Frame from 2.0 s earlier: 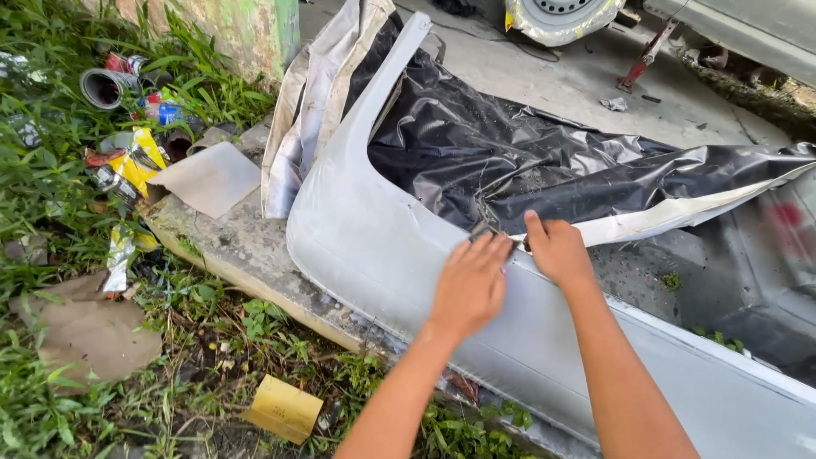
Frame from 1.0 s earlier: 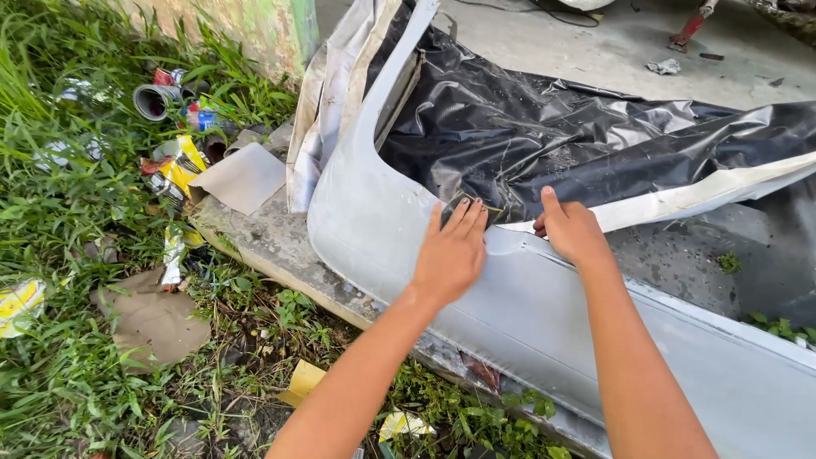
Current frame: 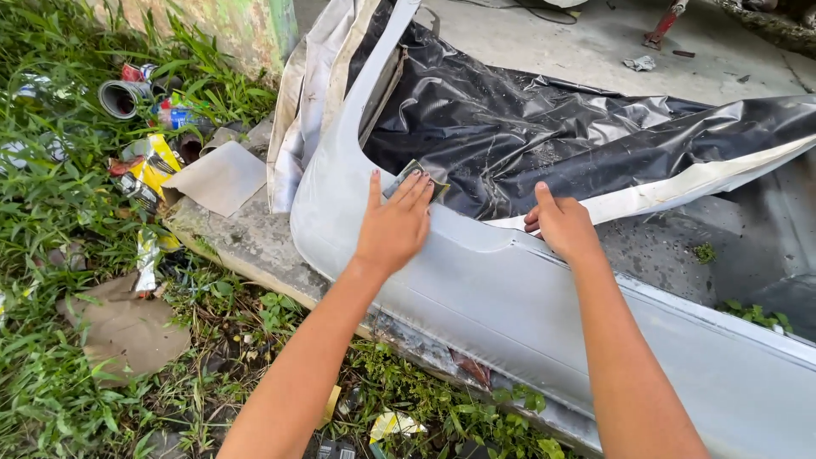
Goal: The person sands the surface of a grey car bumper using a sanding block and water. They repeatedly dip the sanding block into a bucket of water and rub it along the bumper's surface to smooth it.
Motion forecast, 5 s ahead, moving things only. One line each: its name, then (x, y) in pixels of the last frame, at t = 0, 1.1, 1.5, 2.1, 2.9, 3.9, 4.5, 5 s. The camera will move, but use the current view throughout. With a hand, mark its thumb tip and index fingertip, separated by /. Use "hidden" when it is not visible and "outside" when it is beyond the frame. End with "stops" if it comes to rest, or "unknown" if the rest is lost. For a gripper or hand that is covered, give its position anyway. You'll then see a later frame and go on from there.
folded dark grey sandpaper with yellow backing: (417, 186) (439, 193) (486, 232) (469, 214) (501, 235) (450, 215) (427, 209) (471, 233)
left hand: (426, 211)/(432, 186) (450, 223)/(452, 194) (493, 259)/(503, 231) (478, 242)/(483, 212) (503, 270)/(516, 238) (444, 243)/(455, 215) (425, 240)/(434, 209) (468, 261)/(478, 232)
right hand: (542, 187)/(523, 224) (543, 184)/(522, 222) (542, 186)/(522, 224) (548, 185)/(526, 222) (544, 181)/(521, 217) (553, 181)/(525, 216) (559, 182)/(529, 216) (551, 183)/(528, 216)

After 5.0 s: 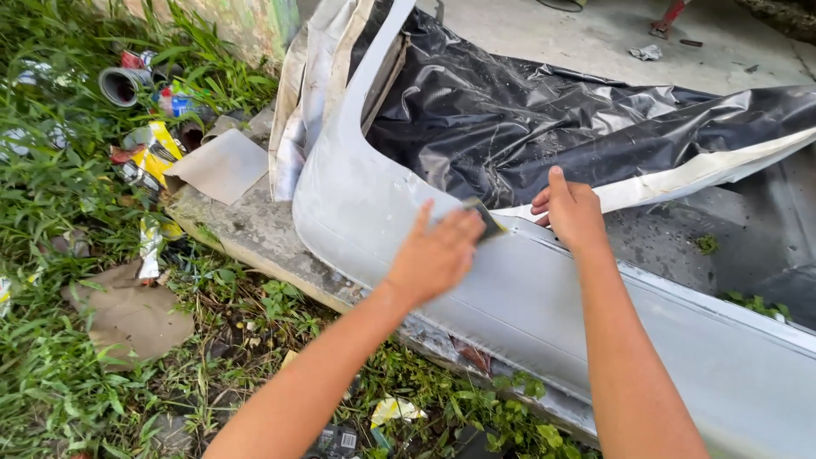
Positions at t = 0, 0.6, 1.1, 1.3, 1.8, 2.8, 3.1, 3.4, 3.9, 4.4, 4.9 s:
folded dark grey sandpaper with yellow backing: (476, 222) (440, 199) (440, 206) (434, 202) (431, 204) (436, 212) (475, 224) (447, 206) (477, 215) (345, 246) (298, 255)
left hand: (473, 250)/(483, 221) (444, 239)/(439, 189) (488, 271)/(460, 203) (486, 268)/(455, 198) (487, 265)/(451, 188) (491, 267)/(449, 201) (513, 267)/(481, 205) (496, 248)/(461, 190) (523, 266)/(494, 203) (330, 275)/(347, 240) (280, 291)/(296, 254)
right hand: (558, 171)/(534, 205) (565, 170)/(536, 202) (565, 169)/(534, 201) (569, 166)/(536, 200) (570, 169)/(540, 202) (562, 167)/(531, 201) (558, 167)/(529, 201) (559, 167)/(530, 201) (558, 166)/(530, 201) (490, 214)/(504, 210) (410, 246)/(465, 207)

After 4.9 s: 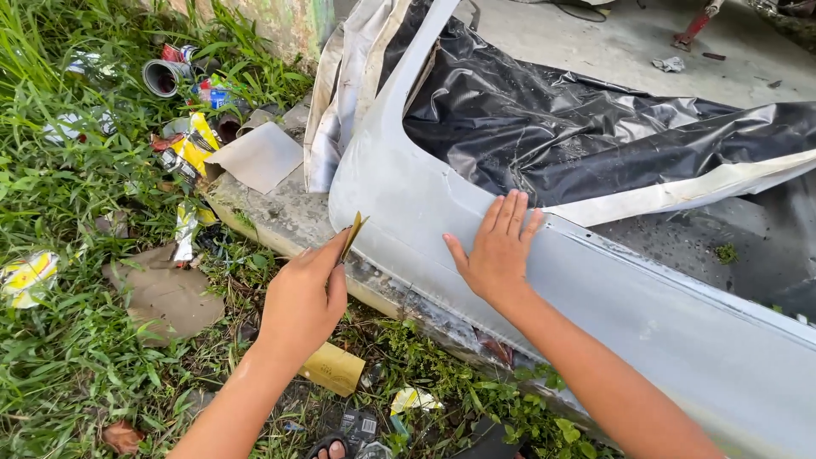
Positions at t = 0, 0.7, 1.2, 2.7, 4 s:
folded dark grey sandpaper with yellow backing: (352, 236) (378, 233) (378, 237) (441, 207) (470, 190)
left hand: (335, 268)/(349, 235) (362, 265)/(374, 232) (362, 266)/(376, 234) (435, 222)/(457, 198) (479, 214)/(479, 185)
right hand: (446, 237)/(500, 202) (404, 196)/(447, 158) (424, 216)/(450, 178) (488, 177)/(480, 178) (555, 151)/(508, 158)

